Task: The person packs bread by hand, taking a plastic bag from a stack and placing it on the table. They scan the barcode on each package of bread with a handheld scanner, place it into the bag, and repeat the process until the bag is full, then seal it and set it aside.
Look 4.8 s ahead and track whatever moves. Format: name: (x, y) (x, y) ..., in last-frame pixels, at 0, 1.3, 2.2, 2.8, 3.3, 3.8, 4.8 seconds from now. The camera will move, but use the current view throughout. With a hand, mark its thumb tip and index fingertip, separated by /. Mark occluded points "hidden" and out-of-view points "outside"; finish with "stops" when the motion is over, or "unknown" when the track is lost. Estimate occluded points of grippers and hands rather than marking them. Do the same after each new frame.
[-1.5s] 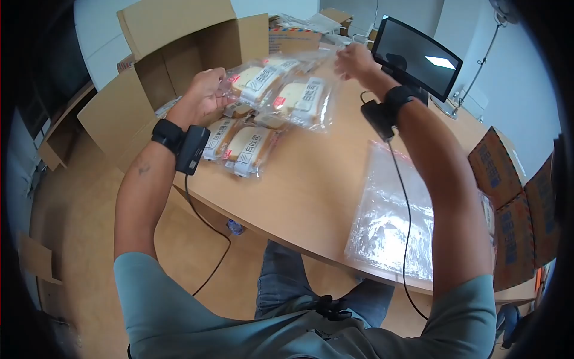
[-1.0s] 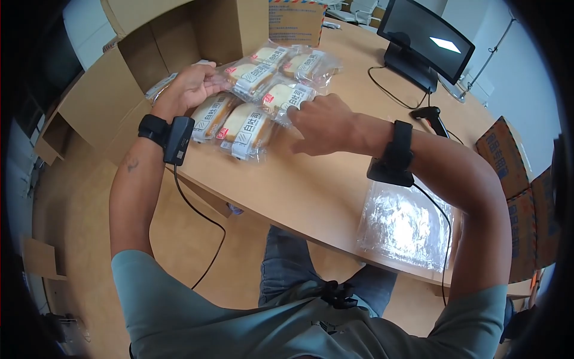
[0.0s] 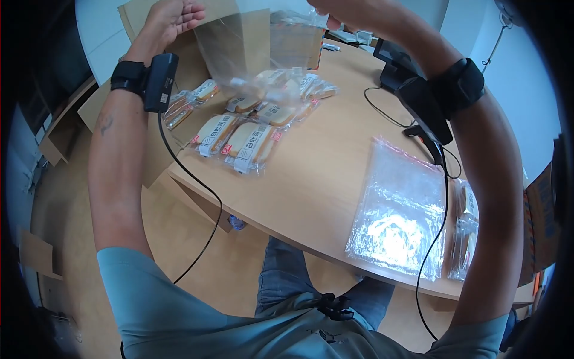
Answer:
clear plastic bag with red strip: (256, 52) (435, 219) (415, 218) (422, 221) (405, 213) (408, 219) (408, 219)
left hand: (183, 2)/(191, 4) (364, 237)/(378, 231) (362, 269)/(366, 249) (389, 225)/(378, 191) (385, 163)/(382, 149) (372, 164)/(376, 147) (469, 235)/(459, 238)
right hand: outside/(336, 8) (455, 276)/(455, 267) (422, 280)/(430, 267) (428, 284)/(442, 266) (408, 245)/(415, 222) (410, 248)/(419, 222) (502, 224)/(502, 227)

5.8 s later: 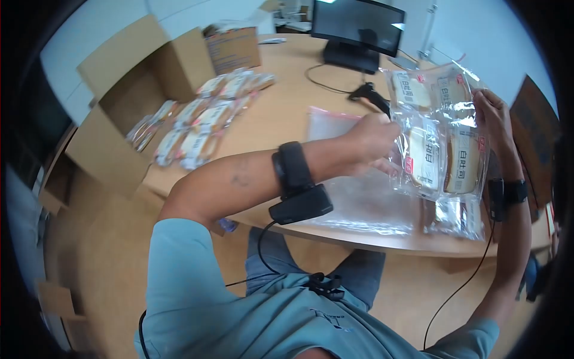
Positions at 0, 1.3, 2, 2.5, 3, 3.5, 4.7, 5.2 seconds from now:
clear plastic bag with red strip: (438, 130) (192, 84) (174, 76) (185, 71) (370, 126) (362, 180) (349, 172) (354, 174)
stack of clear plastic bags: (361, 180) (361, 180) (361, 180) (361, 180) (361, 180) (361, 180) (348, 174) (353, 176)
bunch of wrapped bread slices: (438, 130) (214, 98) stops
left hand: (403, 132)/(405, 138) (158, 74)/(170, 76) (123, 49)/(126, 53) outside/(115, 11) (304, 184)/(312, 163) (339, 253)/(335, 224) (309, 233)/(310, 203) (306, 224)/(300, 194)
right hand: (477, 91)/(470, 99) (221, 84)/(223, 80) (187, 23)/(194, 29) outside (457, 185)/(449, 171) (439, 223)/(438, 204) (388, 234)/(393, 218) (389, 241)/(405, 215)

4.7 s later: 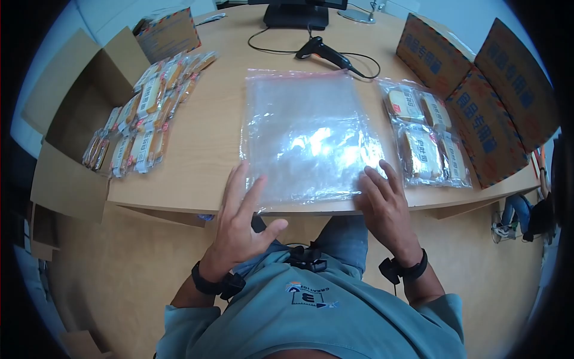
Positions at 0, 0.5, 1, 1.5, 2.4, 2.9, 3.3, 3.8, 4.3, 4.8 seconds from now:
clear plastic bag with red strip: (424, 130) (424, 130) (424, 130) (424, 130) (425, 134) (432, 118) (330, 55) (146, 75) (137, 99) (119, 62)
bunch of wrapped bread slices: (424, 130) (424, 130) (424, 130) (424, 130) (428, 133) (433, 118) (333, 55) (152, 73) (153, 91) (136, 54)
left hand: (273, 214)/(267, 181) (269, 204)/(255, 173) (292, 133)/(280, 97) unknown
right hand: (364, 198)/(365, 179) (366, 206)/(379, 174) (333, 109)/(345, 86) (331, 117)/(343, 94) (447, 103)/(450, 110) (469, 85)/(467, 76) outside (184, 37)/(187, 28) (148, 111)/(155, 86) (135, 26)/(145, 21)

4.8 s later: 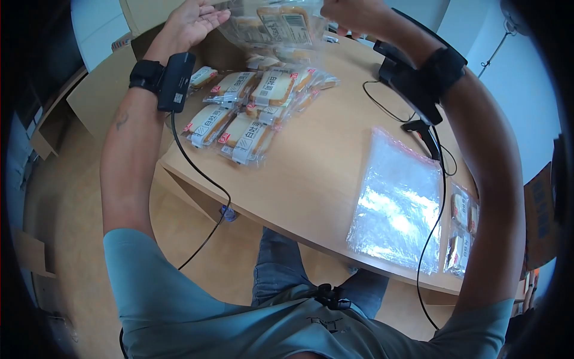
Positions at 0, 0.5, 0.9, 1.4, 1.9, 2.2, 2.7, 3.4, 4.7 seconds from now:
clear plastic bag with red strip: (272, 29) (262, 37) (296, 50) (449, 76) (485, 145) (511, 168) (420, 210) (413, 212) (402, 202)
bunch of wrapped bread slices: (274, 31) (269, 65) (278, 68) stops
left hand: (201, 2)/(210, 8) outside outside outside (518, 61)/(509, 62) (523, 84)/(509, 77) (370, 241)/(374, 240) (374, 268)/(372, 246) (400, 250)/(411, 204)
right hand: (330, 14)/(339, 18) (345, 13)/(357, 19) (410, 2)/(408, 9) (514, 79)/(499, 78) (550, 144)/(543, 140) (552, 202)/(548, 182) (442, 269)/(445, 258) (433, 276)/(443, 259) (421, 252)/(430, 218)

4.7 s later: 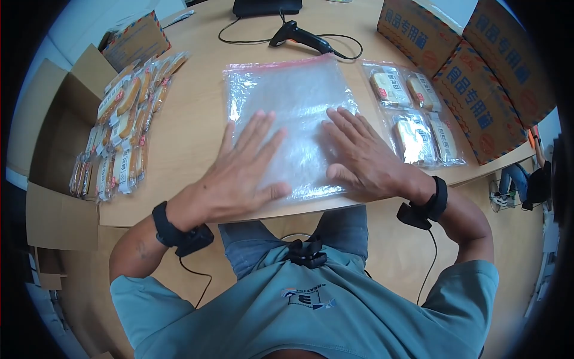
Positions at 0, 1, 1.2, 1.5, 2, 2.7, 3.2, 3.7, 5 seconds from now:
clear plastic bag with red strip: (413, 112) (413, 112) (413, 112) (416, 117) (428, 106) (165, 44) (103, 71) (83, 74) (127, 33)
bunch of wrapped bread slices: (413, 112) (413, 112) (413, 112) (414, 115) (425, 105) (196, 29) (123, 62) (114, 56) (162, 65)
left hand: (288, 188)/(278, 125) (282, 214)/(276, 139) (379, 180)/(373, 146) (409, 140)/(397, 146) (388, 148)/(390, 149) (99, 120)/(102, 98) (60, 104)/(62, 103) (44, 102)/(53, 98) unknown
right hand: (329, 173)/(331, 123) (396, 107)/(398, 84) (432, 88)/(435, 83) (432, 89)/(436, 89) (456, 70)/(448, 64) outside (132, 50)/(133, 46) (80, 54)/(93, 49) outside

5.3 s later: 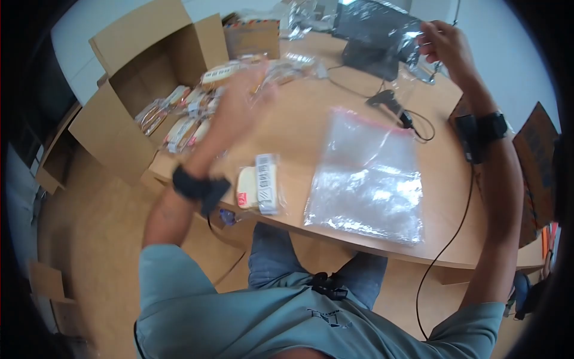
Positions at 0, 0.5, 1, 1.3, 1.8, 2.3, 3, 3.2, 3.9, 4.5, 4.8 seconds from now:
clear plastic bag with red strip: (368, 67) (366, 72) (402, 72) (423, 82) (383, 176) (378, 181) (373, 183) (377, 179) (429, 83) (414, 108) (417, 97)
stack of clear plastic bags: (368, 175) (368, 175) (368, 175) (368, 175) (368, 175) (368, 175) (370, 183) (374, 178) (422, 81) (409, 106) (412, 95)
single wrapped bread slice: (258, 187) (266, 171) (289, 151) stops
left hand: (272, 91)/(266, 75) (278, 142)/(280, 128) outside (352, 49)/(357, 32) (321, 224)/(330, 217) (323, 148)/(316, 141) (348, 138)/(343, 142) (359, 140)/(357, 141) (396, 64)/(385, 53) (379, 92)/(374, 77) (378, 97)/(373, 84)
right hand: (424, 23)/(420, 32) (443, 19)/(439, 30) (472, 39)/(464, 37) (498, 111)/(496, 102) (427, 242)/(427, 234) (436, 187)/(440, 171) (415, 173)/(421, 168) (418, 174)/(421, 171) (461, 119)/(454, 115) (446, 138)/(443, 132) (451, 129)/(445, 124)

